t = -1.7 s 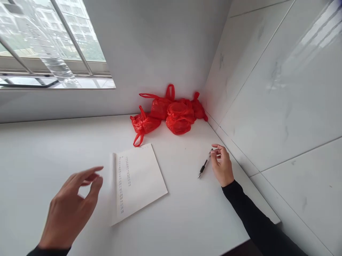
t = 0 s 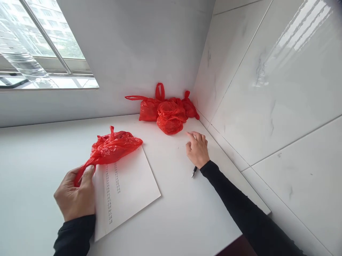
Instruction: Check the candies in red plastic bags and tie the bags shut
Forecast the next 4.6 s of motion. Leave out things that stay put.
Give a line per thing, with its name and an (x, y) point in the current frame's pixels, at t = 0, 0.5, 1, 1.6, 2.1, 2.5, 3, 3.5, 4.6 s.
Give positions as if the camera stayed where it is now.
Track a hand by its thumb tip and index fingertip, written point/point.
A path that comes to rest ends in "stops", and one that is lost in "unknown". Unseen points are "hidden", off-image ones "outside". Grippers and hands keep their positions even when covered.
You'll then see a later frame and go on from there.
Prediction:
red plastic bag of candies: (171, 118) (171, 118) (169, 116) (154, 157) (152, 170) (173, 226) outside outside outside
left hand: (94, 167)/(90, 165) (104, 166)/(100, 163) (117, 168)/(118, 167) (124, 171)/(125, 165) (129, 180)/(130, 181) (166, 250)/(167, 229) outside/(99, 251) outside unknown
right hand: (189, 144)/(183, 137) (187, 145)/(185, 143) (176, 129)/(178, 129) (160, 152)/(158, 149) (168, 170)/(161, 163) (178, 214)/(168, 206) (203, 224)/(201, 220) (212, 241)/(206, 218) outside

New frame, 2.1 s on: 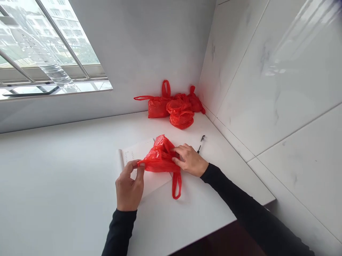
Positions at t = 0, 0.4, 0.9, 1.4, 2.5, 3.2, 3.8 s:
red plastic bag of candies: (160, 158) (178, 197) (171, 227) (173, 242) outside outside outside
left hand: (142, 165)/(143, 166) (173, 215)/(173, 200) (137, 236)/(125, 210) outside/(120, 237) unknown
right hand: (174, 158)/(169, 152) (182, 188)/(174, 183) (203, 198)/(202, 195) (209, 209)/(205, 193) (175, 249)/(161, 226) (166, 232)/(152, 220) (185, 218)/(179, 221)

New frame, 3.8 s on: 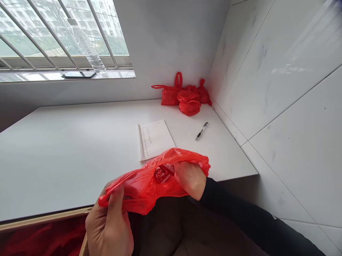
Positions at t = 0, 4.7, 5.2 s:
red plastic bag of candies: (155, 179) (165, 211) (175, 238)
left hand: (124, 183)/(125, 185) (185, 223)/(191, 218) (167, 212)/(189, 215)
right hand: (181, 170)/(177, 172) (190, 243)/(171, 249) (204, 236)/(205, 244)

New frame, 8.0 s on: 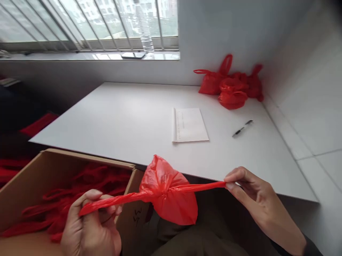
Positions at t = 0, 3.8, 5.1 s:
red plastic bag of candies: (232, 86) (204, 137) (194, 153)
left hand: (103, 192)/(100, 194) (182, 157)/(179, 153) (179, 143)/(178, 143)
right hand: (229, 184)/(229, 188) (199, 152)/(196, 149) (235, 142)/(229, 141)

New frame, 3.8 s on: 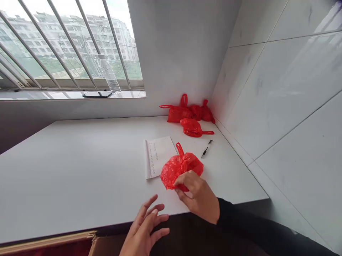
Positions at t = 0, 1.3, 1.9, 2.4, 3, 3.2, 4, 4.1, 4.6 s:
red plastic bag of candies: (181, 169) (176, 191) (175, 204) (176, 201) (174, 198) (185, 196) (179, 194) (181, 194) (183, 195)
left hand: (161, 203)/(158, 196) (156, 186)/(156, 184) (143, 183)/(144, 184) (169, 191)/(156, 191) (164, 191)/(161, 184) (177, 189)/(168, 184) (169, 185)/(161, 181) (168, 185)/(161, 181) (177, 191)/(170, 181)
right hand: (177, 190)/(174, 187) (205, 170)/(201, 171) (216, 166)/(215, 159) (199, 197)/(188, 196) (194, 205)/(187, 207) unknown

